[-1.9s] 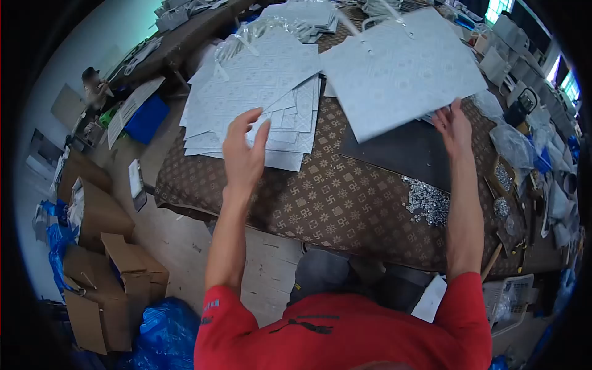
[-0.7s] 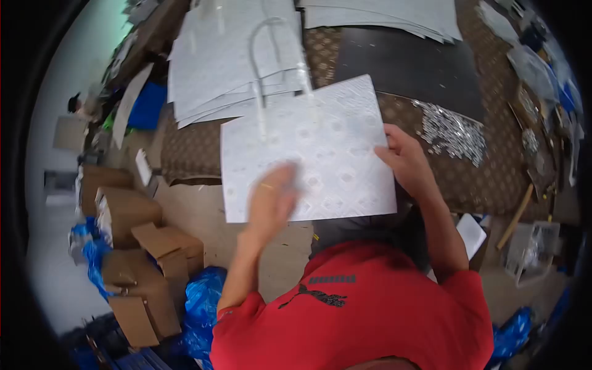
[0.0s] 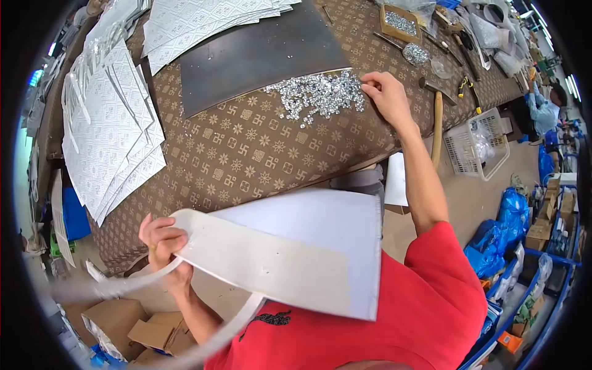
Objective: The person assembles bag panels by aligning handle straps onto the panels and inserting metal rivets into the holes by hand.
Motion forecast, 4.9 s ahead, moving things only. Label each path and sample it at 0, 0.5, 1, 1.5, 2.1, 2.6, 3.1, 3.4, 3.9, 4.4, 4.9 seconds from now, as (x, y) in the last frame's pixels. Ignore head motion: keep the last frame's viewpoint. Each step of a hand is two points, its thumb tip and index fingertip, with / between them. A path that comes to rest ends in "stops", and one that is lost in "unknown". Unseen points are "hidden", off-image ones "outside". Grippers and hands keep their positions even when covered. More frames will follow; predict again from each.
white patterned bag panel with handle: (296, 248) (311, 233) (319, 229) (311, 228) (318, 230) (330, 226) (331, 219) (334, 217) (334, 219) (329, 231) (325, 242)
small silver rivet post: hidden hidden (352, 98) (273, 197) (272, 201) hidden hidden hidden hidden hidden hidden
small silver rivet post: hidden hidden hidden hidden hidden hidden (370, 78) (371, 85) (371, 87) (290, 199) hidden
left hand: (190, 236)/(180, 240) (234, 234)/(229, 234) (264, 228)/(263, 230) (266, 213)/(261, 212) (271, 218)/(264, 210) (270, 221)/(275, 210) (270, 196)/(275, 195) (275, 197)/(277, 193) (275, 196)/(278, 192) (271, 213)/(274, 213) (261, 256)/(260, 255)
right hand: (368, 84)/(367, 80) (376, 81)/(375, 81) (356, 96)/(348, 91) (278, 196)/(277, 197) (269, 211)/(270, 205) (365, 77)/(363, 73) (374, 77)/(375, 77) (378, 84)/(376, 82) (375, 84)/(369, 84) (291, 201)/(289, 200) (292, 195)/(290, 181)

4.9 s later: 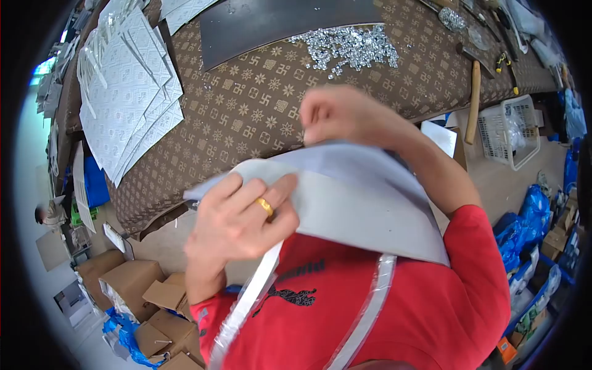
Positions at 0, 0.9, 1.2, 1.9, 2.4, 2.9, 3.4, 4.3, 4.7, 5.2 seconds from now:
white patterned bag panel with handle: (347, 199) (231, 131) (225, 132) (245, 128) (248, 114) (226, 120) (235, 109) (241, 149) (225, 154) (254, 189)
left hand: (273, 212)/(272, 210) (225, 172)/(211, 162) (230, 172)/(216, 163) (233, 168)/(218, 160) (231, 166)/(214, 153) (235, 165)/(226, 169) (242, 161)/(230, 173) (168, 147)/(146, 133) (215, 118)/(190, 106) (228, 182)/(210, 171)
right hand: (314, 146)/(314, 131) (280, 102)/(278, 98) (242, 165)/(237, 160) (288, 105)/(287, 93) (343, 54)/(343, 49) (236, 162)/(230, 157) (240, 161)/(235, 157) (391, 47)/(394, 44) (403, 39)/(404, 41) (346, 71)/(343, 65)

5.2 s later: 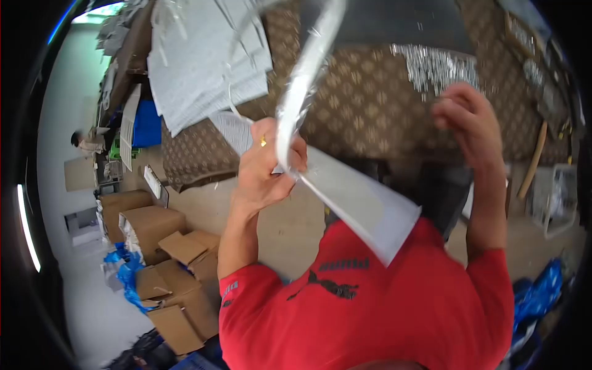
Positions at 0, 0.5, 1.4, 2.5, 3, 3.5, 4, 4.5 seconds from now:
white patterned bag panel with handle: (338, 185) (370, 228) (387, 205) (387, 229) (386, 234) (390, 238) (280, 64) (335, 116)
small silver rivet post: hidden hidden (485, 95) (396, 188) (377, 202) (380, 222) hidden hidden
left hand: (313, 170)/(300, 155) (341, 206)/(334, 199) (359, 197)/(365, 188) (355, 206)/(357, 202) (355, 210)/(358, 205) (355, 232)/(359, 231) (206, 143)/(185, 108) (293, 125)/(279, 105)
right hand: (445, 103)/(443, 95) (354, 202)/(353, 200) (492, 98)/(490, 93) (400, 191)/(400, 188) (377, 207)/(379, 197) (387, 213)/(385, 192) (485, 99)/(486, 96) (502, 80)/(500, 81)

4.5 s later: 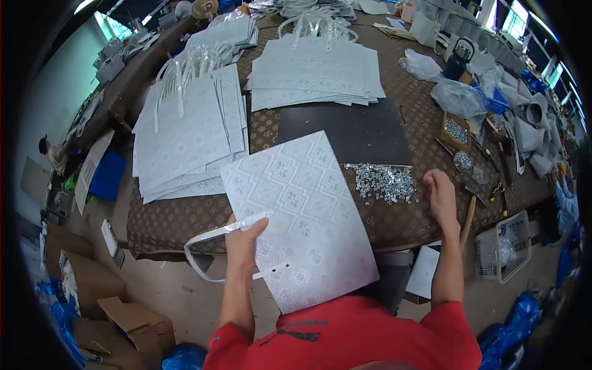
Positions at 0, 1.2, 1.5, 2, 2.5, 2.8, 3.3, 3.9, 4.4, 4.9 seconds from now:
white patterned bag panel with handle: (298, 217) (345, 207) (341, 200) (340, 198) (342, 214) (307, 209) (320, 224) (326, 214) (335, 210) (326, 205)
small silver rivet cap: (287, 265) (307, 259) (313, 260) (316, 263) (309, 264) (305, 264) (302, 266) (301, 263) (304, 266) (287, 270)
small silver rivet cap: (274, 270) (295, 268) (301, 267) (304, 269) (297, 269) (293, 269) (289, 271) (289, 268) (292, 272) (273, 274)
small silver rivet cap: hidden (314, 221) (316, 221) (315, 218) (295, 220) (284, 221) (285, 218) (294, 218) (288, 222) (280, 226)
left hand: (265, 221)/(253, 203) (305, 229)/(296, 219) (310, 225)/(300, 212) (309, 224)/(299, 207) (312, 232)/(305, 221) (286, 226)/(273, 209) (283, 226)/(275, 211) (289, 227)/(281, 220) (296, 233)/(289, 232) (267, 231)/(265, 223)
right hand: (430, 178)/(428, 178) (316, 223)/(318, 217) (320, 220)/(321, 216) (322, 215)/(321, 213) (319, 218)/(325, 209) (402, 200)/(403, 194) (421, 196)/(424, 193) (302, 233)/(299, 225) (297, 229)/(299, 223) (342, 179)/(345, 163)

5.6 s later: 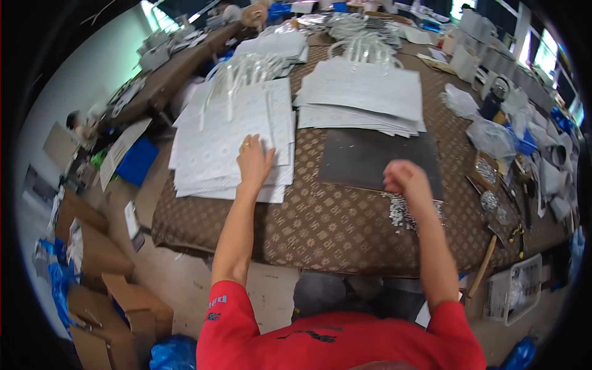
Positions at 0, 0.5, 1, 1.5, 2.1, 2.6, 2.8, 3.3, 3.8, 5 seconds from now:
white patterned bag panel with handle: (222, 134) (210, 131) (311, 242) (340, 306) (358, 301) (366, 299) (381, 301) (378, 306) stops
small silver rivet post: hidden hidden hidden hidden hidden hidden (451, 211) (375, 264) (375, 261) hidden
left hand: (267, 148)/(256, 138) (229, 159)/(227, 152) (269, 244)/(245, 216) (293, 256)/(289, 252) (334, 268)/(335, 268) (334, 268)/(337, 266) (354, 279)/(359, 272) (359, 278)/(359, 274) (361, 274)/(361, 270) (362, 278)/(368, 274)
right hand: (394, 165)/(390, 169) (371, 226)/(364, 226) (371, 231)/(369, 218) (453, 223)/(453, 220) (450, 223)/(451, 220) (448, 215)/(450, 212) (454, 210)/(453, 208) (382, 258)/(377, 259) (380, 259)/(377, 264) (449, 216)/(451, 214)

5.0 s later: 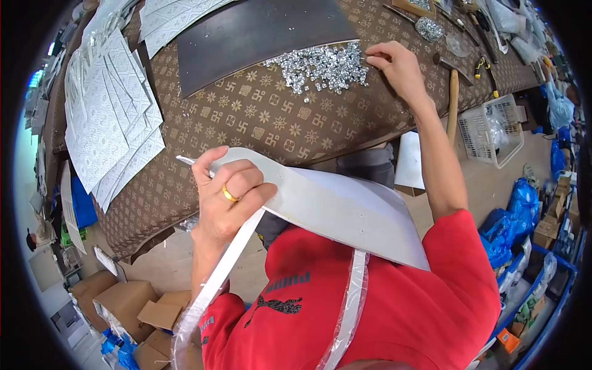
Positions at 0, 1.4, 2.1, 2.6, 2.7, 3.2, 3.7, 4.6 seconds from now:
white patterned bag panel with handle: (333, 208) (342, 229) (158, 125) (205, 168) (207, 171) (212, 159) (220, 164) (205, 170)
small silver rivet cap: hidden hidden hidden hidden (223, 183) (220, 193) (209, 194) hidden
left hand: (266, 197)/(269, 192) (277, 219)/(281, 217) (157, 220)/(138, 205) (207, 207)/(192, 199) (210, 207)/(196, 200) (217, 207)/(207, 205) (210, 204)/(195, 195) (217, 210)/(207, 208)
right hand: (377, 55)/(378, 52) (289, 197)/(284, 184) (376, 57)/(382, 55) (249, 161)/(244, 158) (232, 187)/(227, 181) (220, 192)/(221, 185) (305, 101)/(307, 94) (218, 207)/(211, 203)

